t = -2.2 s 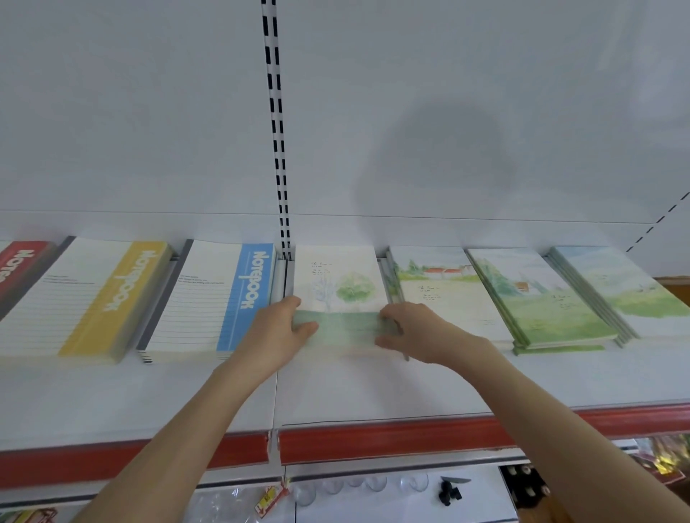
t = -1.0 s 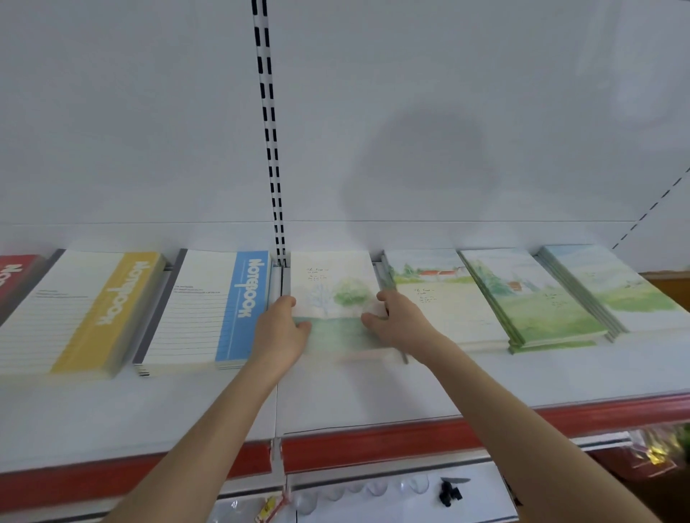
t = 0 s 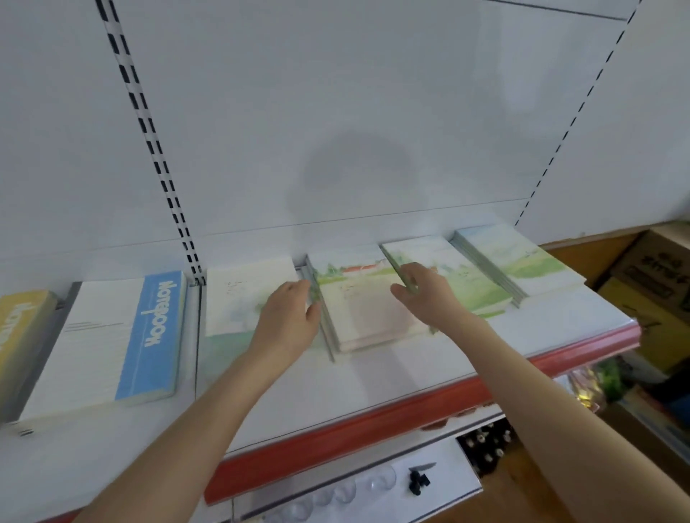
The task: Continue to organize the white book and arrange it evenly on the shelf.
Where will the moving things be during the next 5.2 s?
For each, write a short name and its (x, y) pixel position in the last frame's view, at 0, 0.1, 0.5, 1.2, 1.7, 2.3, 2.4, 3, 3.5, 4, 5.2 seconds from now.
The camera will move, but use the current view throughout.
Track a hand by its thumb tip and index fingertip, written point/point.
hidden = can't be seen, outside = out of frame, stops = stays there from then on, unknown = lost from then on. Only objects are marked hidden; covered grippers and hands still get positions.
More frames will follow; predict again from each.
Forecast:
left hand: (316, 297)/(306, 283) (338, 292)/(321, 287) (350, 293)/(326, 290) (343, 300)/(326, 289) (349, 296)/(328, 281) (364, 344)/(345, 307) (360, 341)/(345, 305) (356, 337)/(342, 311) (364, 333)/(342, 303) (354, 312)/(329, 294) (345, 341)/(337, 313)
right hand: (393, 284)/(401, 273) (396, 279)/(401, 278) (381, 278)/(381, 264) (375, 280)/(379, 262) (385, 275)/(380, 260) (407, 344)/(392, 303) (408, 341)/(392, 305) (407, 330)/(391, 302) (407, 327)/(387, 298) (381, 325)/(386, 285) (410, 330)/(396, 305)

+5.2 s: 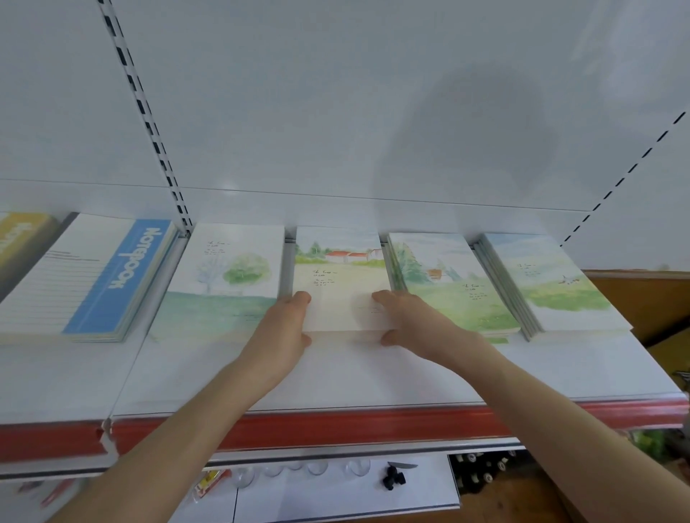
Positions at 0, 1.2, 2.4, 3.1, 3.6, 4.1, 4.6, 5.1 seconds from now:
left hand: (306, 331)/(307, 298) (320, 323)/(314, 316) (326, 300)/(311, 278) (312, 262)/(304, 251) (338, 270)/(329, 240) (429, 278)/(411, 263) (434, 285)/(411, 276) (440, 284)/(412, 258)
right hand: (383, 337)/(377, 304) (374, 329)/(373, 282) (371, 310)/(373, 273) (366, 257)/(370, 254) (404, 266)/(414, 240) (476, 271)/(487, 252) (470, 281)/(475, 279) (483, 273)/(484, 266)

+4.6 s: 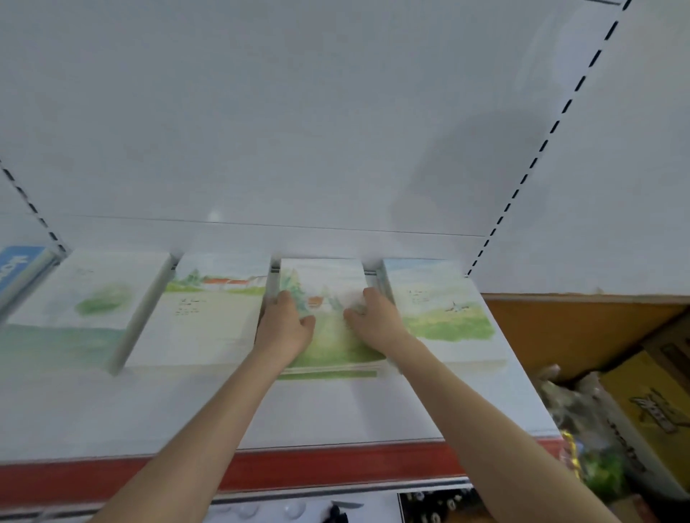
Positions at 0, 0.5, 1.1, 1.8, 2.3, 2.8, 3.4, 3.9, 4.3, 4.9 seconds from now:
left hand: (309, 314)/(292, 303) (315, 312)/(293, 285) (323, 371)/(305, 315) (306, 364)/(295, 337) (306, 364)/(297, 316) (300, 365)/(293, 315) (300, 366)/(290, 329) (295, 360)/(290, 329) (293, 358)/(290, 334) (289, 357)/(290, 338)
right hand: (349, 309)/(360, 306) (361, 300)/(371, 292) (349, 379)/(359, 327) (366, 367)/(361, 321) (355, 368)/(362, 324) (344, 369)/(358, 319) (355, 371)/(356, 325) (374, 362)/(364, 338) (374, 360)/(371, 338) (382, 361)/(371, 343)

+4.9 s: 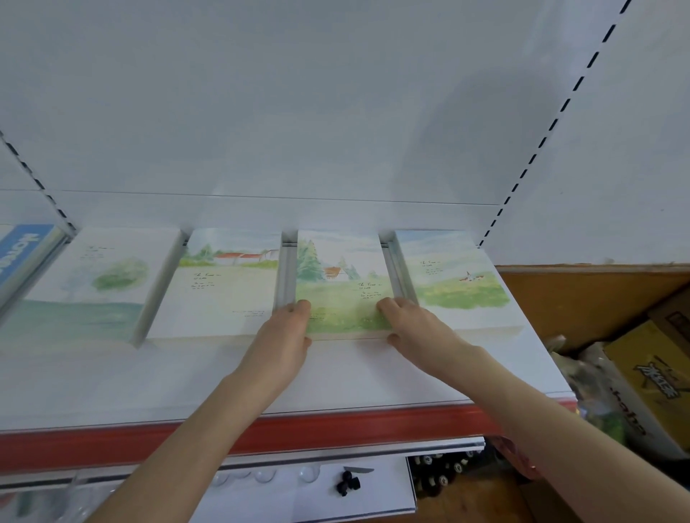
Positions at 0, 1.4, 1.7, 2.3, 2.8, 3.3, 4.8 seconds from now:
left hand: (306, 328)/(306, 309) (311, 330)/(306, 316) (322, 322)/(313, 316) (311, 273)/(314, 269) (312, 274)/(309, 275) (370, 268)/(363, 248) (441, 276)/(423, 275)
right hand: (398, 330)/(386, 314) (385, 329)/(377, 303) (379, 331)/(376, 302) (380, 268)/(381, 272) (378, 269)/(375, 272) (466, 257)/(467, 243) (477, 271)/(482, 274)

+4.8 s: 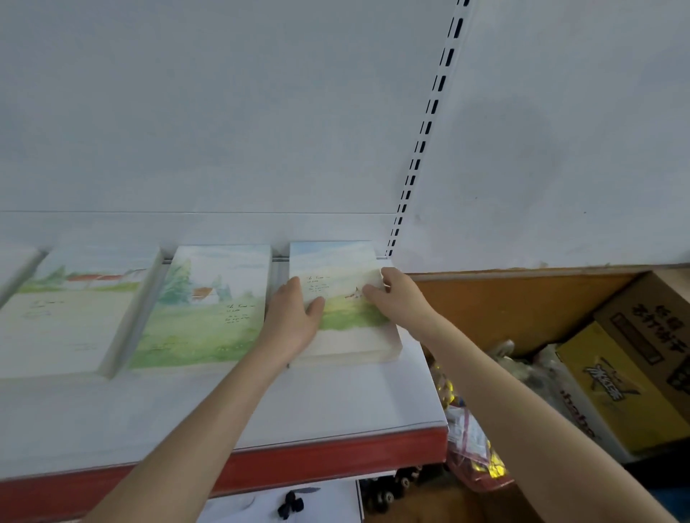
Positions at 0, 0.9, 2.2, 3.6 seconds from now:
left hand: (320, 294)/(306, 293) (309, 349)/(302, 315) (307, 351)/(295, 335) (304, 292)/(294, 274)
right hand: (364, 286)/(372, 289) (384, 353)/(376, 306) (383, 351)/(374, 313) (376, 285)/(383, 289)

